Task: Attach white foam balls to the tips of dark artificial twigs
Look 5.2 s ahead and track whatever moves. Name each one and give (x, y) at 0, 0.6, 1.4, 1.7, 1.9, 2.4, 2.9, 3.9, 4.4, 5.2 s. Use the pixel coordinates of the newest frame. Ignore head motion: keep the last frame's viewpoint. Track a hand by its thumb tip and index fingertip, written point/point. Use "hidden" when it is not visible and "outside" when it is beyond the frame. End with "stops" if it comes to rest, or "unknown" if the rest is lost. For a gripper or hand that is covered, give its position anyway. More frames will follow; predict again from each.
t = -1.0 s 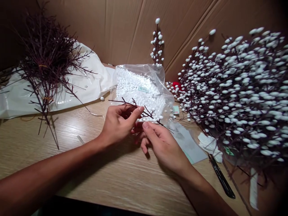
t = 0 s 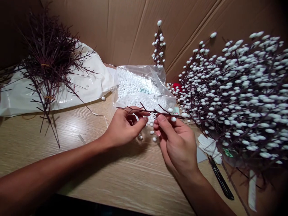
dark twig with a few white foam tips: (158, 113) (171, 108) (166, 111) (160, 113) (158, 115) (156, 117) (155, 117) (153, 117) (153, 115) (151, 117)
white foam ball: hidden hidden (146, 125) (149, 123) (147, 121) (148, 121) (147, 120) (146, 121) stops
left hand: (150, 119)/(150, 117) (142, 137)/(146, 139) (149, 127)/(149, 127) (155, 126)/(152, 123) (154, 124)/(152, 120) (155, 127)/(151, 122) (154, 123)/(149, 121) (154, 127)/(148, 122) stops
right hand: (158, 116)/(157, 119) (171, 110)/(171, 113) (163, 111)/(162, 113) (156, 115)/(160, 115) (155, 116)/(158, 116) (153, 117)/(154, 116) (153, 118)/(153, 115) (150, 119)/(151, 117) (148, 118)/(149, 117) (146, 117)/(148, 119)

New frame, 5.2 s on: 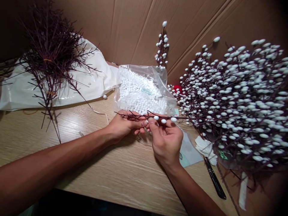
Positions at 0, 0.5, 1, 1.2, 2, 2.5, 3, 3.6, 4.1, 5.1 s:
left hand: (157, 125)/(149, 123) (156, 124)/(148, 126) (152, 122)/(147, 124) (155, 122)/(149, 122) (155, 122)/(152, 121) (153, 122)/(151, 122) (156, 120)/(152, 118) stops
right hand: (148, 117)/(149, 119) (148, 117)/(149, 119) (147, 118)/(147, 116) (149, 118)/(150, 115) (152, 116)/(152, 116) (150, 117)/(152, 117) (150, 116)/(153, 115) (149, 116)/(153, 116) (152, 116)/(157, 114) (150, 117)/(153, 115)

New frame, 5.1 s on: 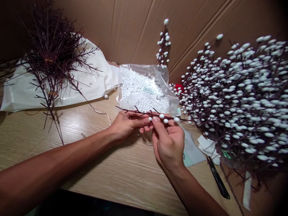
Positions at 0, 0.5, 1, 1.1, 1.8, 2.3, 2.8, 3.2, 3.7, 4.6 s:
dark twig with a few white foam tips: (155, 115) (154, 117) (155, 116) (155, 116) (161, 113) (165, 111) (169, 111) (168, 112) (164, 113) (162, 116)
left hand: (157, 120)/(153, 120) (160, 123)/(152, 122) (158, 120)/(152, 121) (158, 121)/(152, 122) (159, 128)/(152, 127) (143, 132)/(147, 132) (142, 128)/(145, 129) (145, 125)/(145, 127) (161, 117)/(150, 117) (155, 119)/(152, 117)
right hand: (152, 116)/(155, 115) (151, 118)/(153, 114) (153, 117)/(154, 115) (153, 117)/(154, 115) (161, 114)/(165, 114) (164, 112)/(167, 112) (165, 110)/(165, 112) (164, 111)/(162, 114) (161, 113)/(159, 116) (158, 117)/(158, 117)

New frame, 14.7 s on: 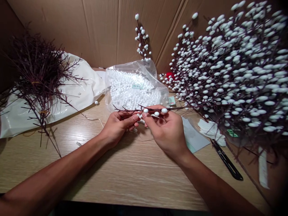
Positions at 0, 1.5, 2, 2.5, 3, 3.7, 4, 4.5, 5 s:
left hand: (142, 115)/(141, 113) (143, 113)/(142, 117) (144, 116)/(143, 119) (144, 114)/(143, 118) (144, 118)/(142, 116) (145, 116)/(145, 118) (145, 115)/(144, 120) (144, 115)/(142, 120) (147, 116)/(144, 118)

